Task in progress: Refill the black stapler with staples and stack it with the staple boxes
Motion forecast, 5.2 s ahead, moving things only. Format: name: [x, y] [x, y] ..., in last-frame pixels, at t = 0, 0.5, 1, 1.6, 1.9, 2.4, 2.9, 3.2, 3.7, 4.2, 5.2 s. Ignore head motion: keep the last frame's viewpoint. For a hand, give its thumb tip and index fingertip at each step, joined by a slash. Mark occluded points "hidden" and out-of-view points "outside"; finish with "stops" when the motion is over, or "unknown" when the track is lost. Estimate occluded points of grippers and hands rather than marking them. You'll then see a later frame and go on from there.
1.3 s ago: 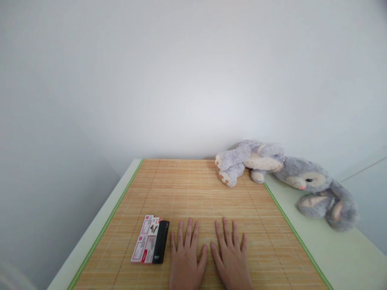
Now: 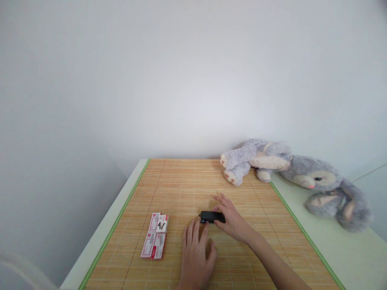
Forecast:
black stapler: [212, 217] [214, 216] [223, 217] stops
red and white staple box with staple picture: [158, 246] [158, 246] [158, 246] [160, 243] [178, 249] [222, 243] [220, 244] [221, 243] [215, 242] [218, 243] [220, 245]
left hand: [210, 243]/[209, 224] [207, 242]/[209, 221] [208, 241]/[209, 220] [170, 242]/[163, 230] [175, 259]/[178, 243] [218, 252]/[218, 222] [208, 253]/[209, 239] [204, 253]/[206, 238] [204, 253]/[206, 238] [206, 253]/[206, 238] [215, 259]/[214, 239]
right hand: [220, 221]/[214, 214] [218, 216]/[216, 210] [250, 219]/[248, 212] [285, 225]/[280, 212] [264, 238]/[257, 229] [239, 239]/[231, 247] [232, 252]/[226, 238] [230, 248]/[224, 237] [216, 239]/[214, 243] [222, 242]/[220, 245] [232, 256]/[226, 238]

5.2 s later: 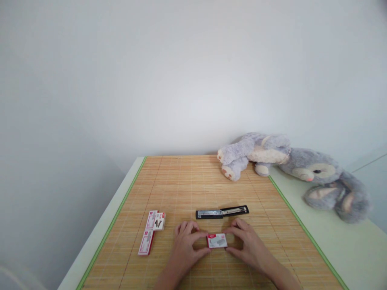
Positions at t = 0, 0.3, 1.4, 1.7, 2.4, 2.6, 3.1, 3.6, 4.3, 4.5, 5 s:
black stapler: [221, 213] [221, 212] [224, 220] [224, 220] [226, 221] [221, 221] [214, 221] [215, 221] [224, 220] [224, 221] [220, 225]
red and white staple box with staple picture: [217, 241] [215, 241] [215, 241] [215, 241] [215, 241] [215, 241] [215, 241] [215, 241] [208, 242] [206, 240] [211, 235]
left hand: [212, 254]/[211, 235] [200, 225]/[199, 210] [207, 230]/[207, 219] [207, 230]/[207, 219] [206, 230]/[207, 220] [206, 231]/[207, 220] [208, 231]/[207, 221] [205, 228]/[204, 215] [215, 263]/[211, 230] [210, 260]/[207, 233] [215, 251]/[213, 229]
right hand: [229, 251]/[223, 234] [222, 242]/[215, 237] [222, 224]/[218, 220] [219, 230]/[215, 225] [249, 220]/[245, 214] [235, 220]/[234, 214] [212, 227]/[210, 221] [217, 225]/[216, 219] [223, 220]/[229, 219] [231, 240]/[231, 229] [227, 244]/[223, 228]

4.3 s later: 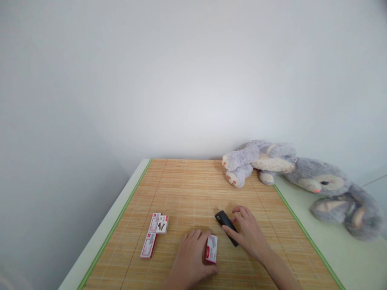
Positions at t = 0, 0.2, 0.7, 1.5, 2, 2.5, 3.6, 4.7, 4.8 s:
black stapler: [227, 227] [228, 229] [224, 233] [223, 242] stops
staple box with pink-bordered label: [148, 245] [148, 245] [148, 245] [148, 245] [147, 244] [173, 243] [215, 251] stops
left hand: [218, 272]/[214, 237] [212, 268]/[210, 239] [218, 259]/[217, 235] [212, 272]/[204, 225] [153, 239]/[146, 229] [179, 238]/[175, 229] [218, 265]/[220, 243] [144, 227]/[147, 207] [146, 229]/[151, 205]
right hand: [227, 227]/[233, 226] [235, 249]/[235, 237] [230, 253]/[226, 236] [235, 269]/[230, 234] [246, 276]/[243, 241] [238, 272]/[236, 240] [228, 266]/[222, 243] [242, 274]/[240, 239] [241, 274]/[239, 239]

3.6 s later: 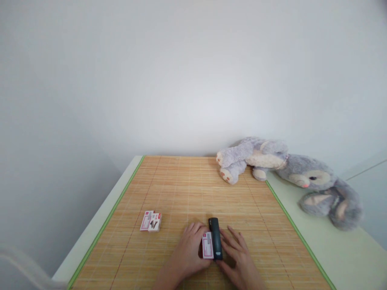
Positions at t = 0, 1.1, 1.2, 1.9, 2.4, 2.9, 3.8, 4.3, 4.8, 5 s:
staple box with pink-bordered label: [147, 220] [147, 220] [147, 220] [134, 220] [207, 246] stops
small white box with stapler picture: [155, 222] [155, 222] [155, 222] [155, 222] [155, 222] [155, 222] [157, 220] [191, 227] [205, 223] [206, 224]
left hand: [210, 260]/[212, 238] [136, 226]/[138, 205] [138, 227]/[143, 203] [139, 227]/[137, 210] [207, 261]/[213, 237] [215, 264]/[215, 240] [168, 217]/[166, 212] [192, 222]/[188, 217] [206, 215]/[204, 217] [206, 216]/[207, 218]
right hand: [220, 259]/[214, 238] [233, 266]/[232, 233] [232, 267]/[231, 233] [230, 270]/[229, 234] [221, 266]/[219, 232] [223, 260]/[216, 237] [219, 266]/[220, 230] [218, 265]/[217, 228] [217, 262]/[215, 226] [216, 260]/[212, 227]

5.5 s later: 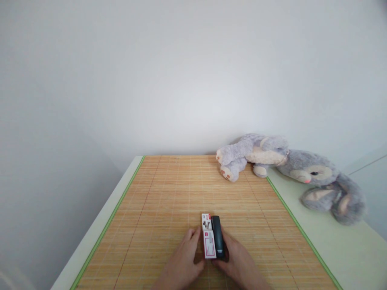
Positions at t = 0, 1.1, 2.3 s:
black stapler: [218, 237] [275, 228] [269, 225]
staple box with pink-bordered label: [209, 245] [270, 235] [264, 232]
small white box with stapler picture: [207, 222] [259, 215] [254, 213]
left hand: [202, 262]/[206, 227] [269, 251]/[268, 221] [258, 242]/[251, 217]
right hand: [221, 263]/[214, 226] [277, 250]/[270, 235] [277, 247]/[269, 221]

